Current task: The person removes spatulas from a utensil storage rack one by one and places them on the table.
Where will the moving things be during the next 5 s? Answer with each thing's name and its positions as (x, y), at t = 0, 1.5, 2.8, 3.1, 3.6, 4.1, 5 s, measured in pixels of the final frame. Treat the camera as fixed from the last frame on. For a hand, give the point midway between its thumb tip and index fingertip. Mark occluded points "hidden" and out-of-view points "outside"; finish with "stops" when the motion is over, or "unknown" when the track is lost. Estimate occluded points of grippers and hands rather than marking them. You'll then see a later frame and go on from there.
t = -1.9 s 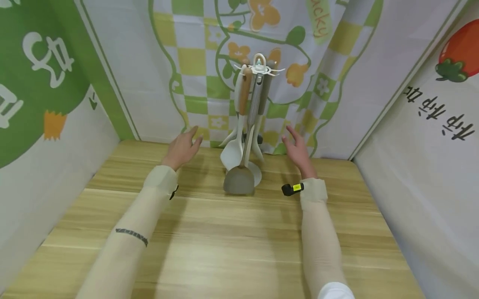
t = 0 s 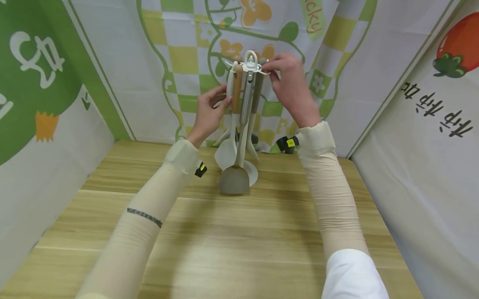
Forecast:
white spatula with steel shaft: (228, 110) (224, 108) (217, 114) (215, 115) (210, 118) (201, 123) (199, 133)
left hand: (225, 94) (217, 88) (212, 93) (209, 93) (203, 93) (196, 95) (191, 102)

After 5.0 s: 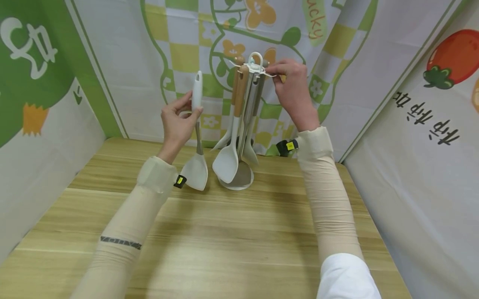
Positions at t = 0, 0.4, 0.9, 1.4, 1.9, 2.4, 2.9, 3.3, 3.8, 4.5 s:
white spatula with steel shaft: (198, 133) (195, 138) (192, 147) (194, 157) (197, 164) (198, 170) (196, 174) (194, 174) stops
left hand: (192, 100) (192, 104) (193, 108) (193, 114) (196, 121) (197, 127) (198, 130) (197, 131) (195, 134) (197, 136)

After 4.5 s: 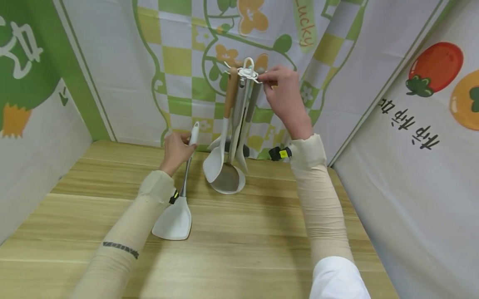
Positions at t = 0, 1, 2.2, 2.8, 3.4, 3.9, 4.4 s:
left hand: (189, 139) (189, 142) (190, 148) (189, 152) (189, 156) (190, 159) (190, 159)

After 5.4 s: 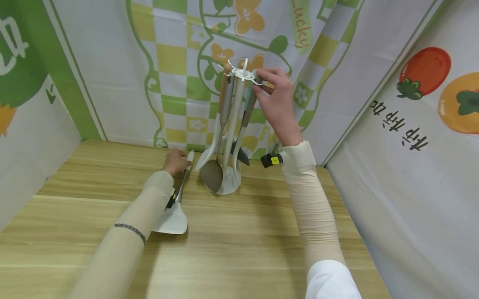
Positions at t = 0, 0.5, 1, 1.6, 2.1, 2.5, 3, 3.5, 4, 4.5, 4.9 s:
white spatula with wooden handle: (218, 120) (218, 120) (218, 120) (218, 120) (219, 121) (217, 122) (217, 122) (215, 118) (212, 120) (207, 118) (203, 120)
left hand: (184, 159) (187, 144) (201, 109) (213, 100) (216, 103) (215, 102) (215, 101) (213, 99) (211, 98) (204, 97) (200, 97)

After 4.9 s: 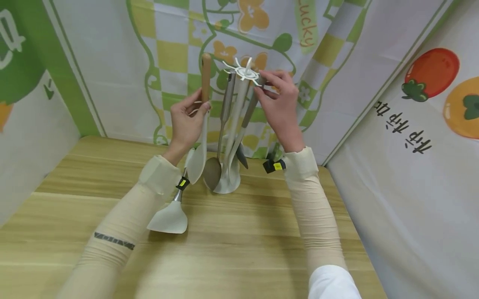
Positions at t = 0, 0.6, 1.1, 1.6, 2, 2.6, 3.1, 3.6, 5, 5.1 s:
white spatula with wooden handle: (204, 120) (195, 121) (188, 121) (182, 122) (175, 124) (168, 131) (164, 137) (157, 143) (148, 153) (147, 154)
left hand: (201, 96) (192, 96) (185, 95) (178, 96) (172, 96) (166, 103) (163, 106) (158, 112) (149, 120) (148, 121)

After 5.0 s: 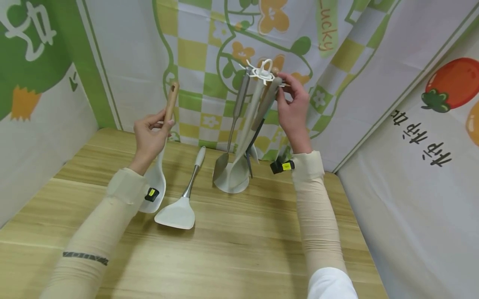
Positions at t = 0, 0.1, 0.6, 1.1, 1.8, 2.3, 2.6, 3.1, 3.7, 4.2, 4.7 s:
white spatula with wooden handle: (162, 148) (162, 149) (161, 153) (161, 157) (161, 162) (161, 165) (161, 168) (161, 171) (162, 173) stops
left hand: (166, 116) (165, 117) (166, 120) (168, 125) (169, 130) (168, 134) (170, 138) (170, 142) (170, 146) (171, 147) (174, 151)

